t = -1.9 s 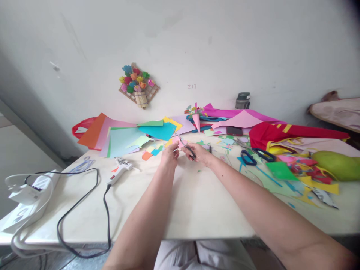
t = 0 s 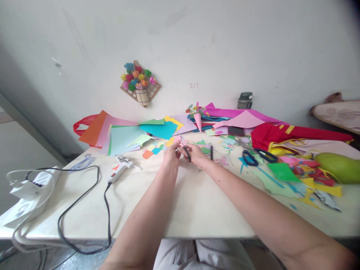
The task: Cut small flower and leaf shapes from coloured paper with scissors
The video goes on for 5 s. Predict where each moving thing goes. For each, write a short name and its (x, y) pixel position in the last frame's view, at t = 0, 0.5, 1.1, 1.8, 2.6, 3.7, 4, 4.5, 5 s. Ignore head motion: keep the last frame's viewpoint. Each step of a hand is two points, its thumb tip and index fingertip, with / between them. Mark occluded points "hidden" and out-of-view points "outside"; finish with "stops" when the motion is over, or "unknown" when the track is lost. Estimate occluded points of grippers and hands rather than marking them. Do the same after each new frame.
black-handled scissors: (184, 149) (184, 148) (185, 147) (186, 146) (188, 145) (195, 141) stops
small pink paper piece: (178, 140) (178, 140) (177, 140) (178, 139) (178, 140) (186, 144) stops
left hand: (180, 140)/(177, 144) (180, 140)/(177, 144) (180, 140)/(176, 143) (180, 140)/(176, 143) (180, 141)/(176, 144) (188, 148)/(182, 151) (187, 145)/(183, 148) (186, 144)/(182, 148) (187, 147)/(182, 150)
right hand: (177, 149)/(181, 152) (176, 148)/(180, 151) (178, 148)/(182, 150) (179, 146)/(183, 150) (180, 145)/(184, 147) (190, 146)/(190, 138) (190, 142)/(192, 137) (189, 142)/(192, 137) (192, 145)/(192, 138)

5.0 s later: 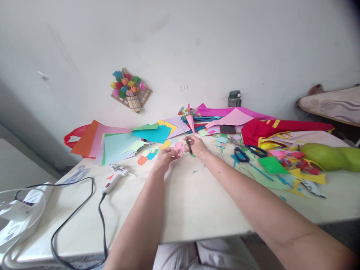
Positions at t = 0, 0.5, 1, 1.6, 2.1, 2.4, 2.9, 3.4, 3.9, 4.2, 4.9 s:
black-handled scissors: (188, 142) (187, 142) (183, 149) (182, 151) (182, 151) (182, 151) stops
small pink paper piece: (179, 148) (175, 146) (170, 144) stops
left hand: (180, 150)/(176, 153) (175, 146)/(172, 149) (170, 144)/(167, 146) (170, 144)/(168, 146) (170, 145)/(168, 145) stops
right hand: (184, 147)/(184, 140) (179, 147)/(183, 143) (177, 150)/(182, 155) (175, 154)/(182, 157) (175, 154)/(181, 157) (175, 154)/(181, 157) (175, 155)/(181, 157) (175, 155)/(182, 157) (174, 155)/(180, 157) (174, 155)/(180, 157) (173, 155)/(177, 157)

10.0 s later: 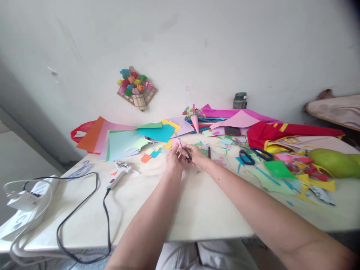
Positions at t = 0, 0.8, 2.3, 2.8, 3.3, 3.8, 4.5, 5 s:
black-handled scissors: (183, 149) (193, 140) (194, 144) (193, 144) (194, 142) (192, 143) (197, 141) (195, 141)
small pink paper piece: (176, 143) (181, 145) (180, 146) (184, 148) (184, 147) (183, 148) (187, 148) (186, 146)
left hand: (178, 144)/(177, 145) (183, 146)/(178, 152) (180, 147)/(177, 147) (186, 151)/(183, 152) (184, 152)/(182, 151) (184, 148)/(182, 152) (186, 152)/(186, 147) (183, 148)/(183, 144)
right hand: (177, 149)/(181, 153) (185, 145)/(189, 140) (187, 150)/(191, 145) (189, 149)/(189, 142) (189, 148)/(190, 141) (188, 149)/(188, 142) (189, 144)/(193, 140) (190, 147)/(191, 140)

